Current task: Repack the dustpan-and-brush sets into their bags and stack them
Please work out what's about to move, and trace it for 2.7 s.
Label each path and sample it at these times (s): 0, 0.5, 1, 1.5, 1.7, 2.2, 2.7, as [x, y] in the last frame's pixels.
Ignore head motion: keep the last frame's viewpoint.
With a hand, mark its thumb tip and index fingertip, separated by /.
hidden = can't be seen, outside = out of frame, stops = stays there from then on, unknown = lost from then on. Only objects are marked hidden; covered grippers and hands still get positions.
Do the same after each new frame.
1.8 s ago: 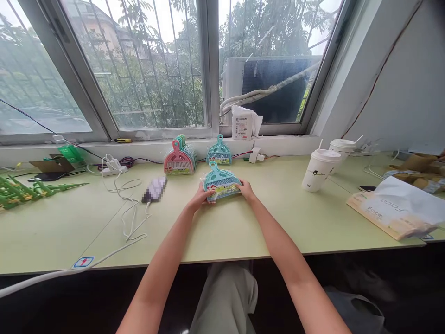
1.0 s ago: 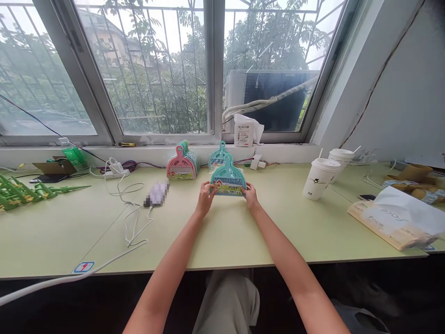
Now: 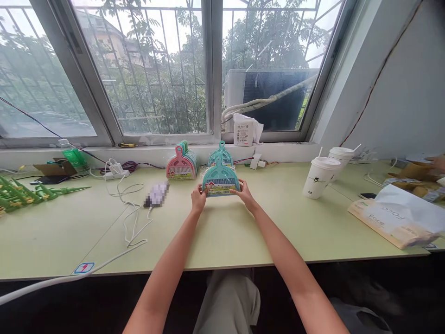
teal dustpan-and-brush set in bag: [220, 180] [221, 180] [221, 181] [222, 181] [223, 182] [220, 172] [220, 158]
left hand: [207, 189]/[206, 185] [207, 190]/[206, 185] [206, 190]/[205, 185] [206, 193]/[206, 187] [207, 193]/[208, 189] [207, 181]/[208, 179] [209, 167]/[207, 164]
right hand: [231, 189]/[236, 180] [232, 191]/[234, 181] [232, 192]/[235, 184] [234, 192]/[236, 185] [236, 191]/[236, 187] [235, 181]/[236, 178] [233, 167]/[234, 162]

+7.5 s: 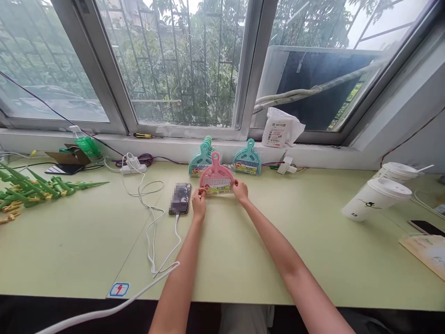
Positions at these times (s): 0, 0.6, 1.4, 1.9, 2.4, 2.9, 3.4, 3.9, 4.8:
pink dustpan: [216, 176] [249, 202] [250, 205] [247, 195] [255, 207] [262, 199] [261, 197] [252, 210] [255, 220]
pink brush with white bristles: [216, 179] [249, 204] [250, 207] [249, 197] [257, 207] [262, 201] [262, 198] [253, 211] [262, 217]
colorful label card: [218, 189] [251, 220] [257, 223] [266, 216] [284, 226] [293, 224] [300, 227] [376, 246] [376, 246]
clear plastic bag: [216, 180] [248, 208] [249, 211] [247, 196] [225, 195] [203, 193] [187, 195] stops
left hand: [204, 192]/[206, 191] [226, 196]/[225, 196] [242, 202]/[242, 199] [242, 202]/[238, 191] unknown
right hand: [233, 184]/[232, 185] [265, 205]/[264, 209] [264, 205]/[264, 199] [257, 204]/[256, 205] [265, 206]/[268, 201] [267, 202]/[270, 199] [268, 201]/[269, 198] [292, 200]/[278, 205] [262, 205]/[264, 205]

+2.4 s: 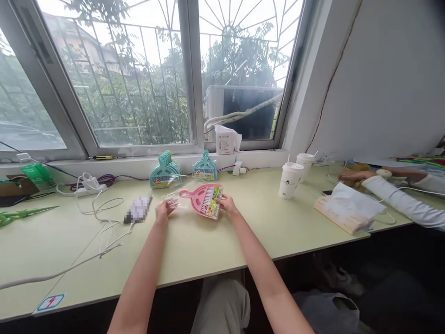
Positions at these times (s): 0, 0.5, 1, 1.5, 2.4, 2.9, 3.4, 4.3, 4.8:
pink dustpan: [204, 199] [211, 192] [209, 190] [203, 202] [199, 207] [196, 195] [193, 212] [199, 211] [215, 214]
pink brush with white bristles: [206, 199] [212, 193] [209, 190] [203, 203] [204, 204] [201, 205] [225, 206] [233, 206] [215, 210]
colorful label card: [215, 202] [219, 198] [217, 195] [266, 198] stops
clear plastic bag: [178, 194] [160, 197] [144, 201] stops
right hand: [214, 198]/[218, 195] [217, 195]/[219, 193] [215, 194]/[217, 191] [236, 191]/[226, 196] [206, 195]/[210, 195] [207, 197]/[210, 195] [226, 197]/[230, 197] [230, 200]/[230, 197] [211, 208]/[207, 204]

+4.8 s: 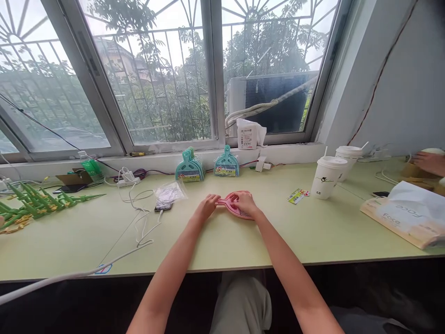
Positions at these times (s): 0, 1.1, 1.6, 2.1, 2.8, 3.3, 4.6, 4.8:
pink dustpan: [238, 209] [241, 206] [242, 210] [242, 211] [240, 210] [240, 211] [218, 194] [214, 193]
pink brush with white bristles: [238, 205] [243, 202] [243, 206] [243, 208] [240, 208] [241, 208] [219, 195] [214, 193]
colorful label card: [299, 196] [299, 196] [299, 196] [299, 196] [299, 196] [299, 196] [300, 195] [270, 191]
left hand: [215, 206]/[222, 199] [221, 207]/[228, 205] [220, 207]/[227, 206] [222, 208]/[227, 205] [221, 207]/[223, 207] [220, 206]/[224, 207] [214, 196]/[211, 189] [210, 193]/[207, 189]
right hand: [232, 204]/[228, 199] [235, 202]/[231, 201] [235, 206]/[232, 203] [233, 207]/[230, 204] [230, 205]/[226, 202] [233, 206]/[229, 207] [276, 194]/[283, 189] [257, 197]/[257, 195]

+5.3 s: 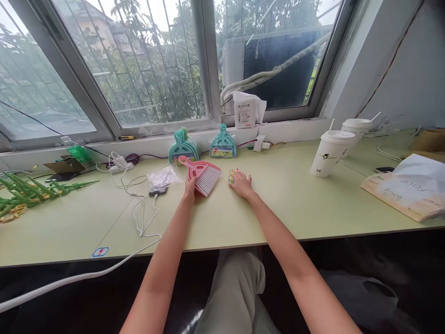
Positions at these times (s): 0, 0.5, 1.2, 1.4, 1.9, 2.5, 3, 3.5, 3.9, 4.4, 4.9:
pink dustpan: [204, 175] [208, 178] [216, 183] [215, 184] [219, 184] [219, 184] [215, 174] [215, 173] [214, 173] [218, 174] [219, 178]
pink brush with white bristles: [204, 176] [209, 179] [216, 185] [215, 185] [219, 186] [219, 186] [216, 175] [215, 174] [215, 174] [218, 174] [220, 178]
colorful label card: [234, 177] [240, 170] [222, 185] [225, 186] [221, 192] [220, 194] [221, 182] [221, 179] [221, 179] [223, 178] [225, 181]
clear plastic bag: [164, 178] [164, 178] [164, 178] [164, 178] [164, 178] [164, 178] [164, 178] [164, 178] [164, 178] [165, 179] [192, 180]
left hand: [200, 176]/[196, 170] [205, 177]/[204, 172] [211, 177]/[216, 177] [211, 176]/[216, 176] [217, 182]/[220, 178] [218, 189]/[220, 177] [213, 182]/[210, 171] [213, 180]/[211, 169] [212, 180]/[211, 170] [188, 183]/[186, 175] [202, 183]/[200, 178]
right hand: [230, 184]/[230, 178] [236, 170]/[235, 166] [225, 176]/[221, 178] [226, 184]/[222, 176] [221, 186]/[218, 186] [220, 187]/[218, 189] [231, 167]/[238, 161] [223, 178]/[223, 174] [221, 178]/[222, 176] [224, 178]/[225, 175] [228, 180]/[228, 177]

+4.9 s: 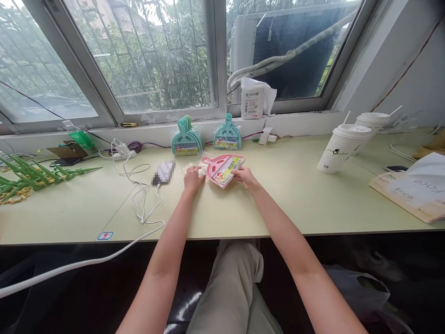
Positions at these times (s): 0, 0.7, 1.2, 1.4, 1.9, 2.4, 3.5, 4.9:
pink dustpan: [222, 169] [219, 174] [220, 167] [221, 163] [223, 159] [225, 156] [216, 163] [209, 167]
pink brush with white bristles: [223, 169] [220, 174] [221, 167] [222, 163] [224, 159] [226, 156] [216, 163] [210, 166]
clear plastic bag: [195, 170] [195, 166] [199, 152] [199, 146] [209, 152] [215, 150] [212, 157] [209, 162]
left hand: [205, 174]/[203, 169] [187, 167]/[188, 164] [204, 163]/[202, 160] [191, 157]/[177, 155] [216, 166]/[220, 162] [217, 165]/[203, 152] [212, 168]/[216, 160] [218, 171]/[222, 159]
right hand: [231, 171]/[231, 168] [232, 175]/[229, 172] [228, 170]/[228, 166] [228, 168]/[229, 165] [228, 165]/[231, 162] [230, 164]/[232, 162] [221, 169]/[224, 166] [217, 173]/[219, 169]

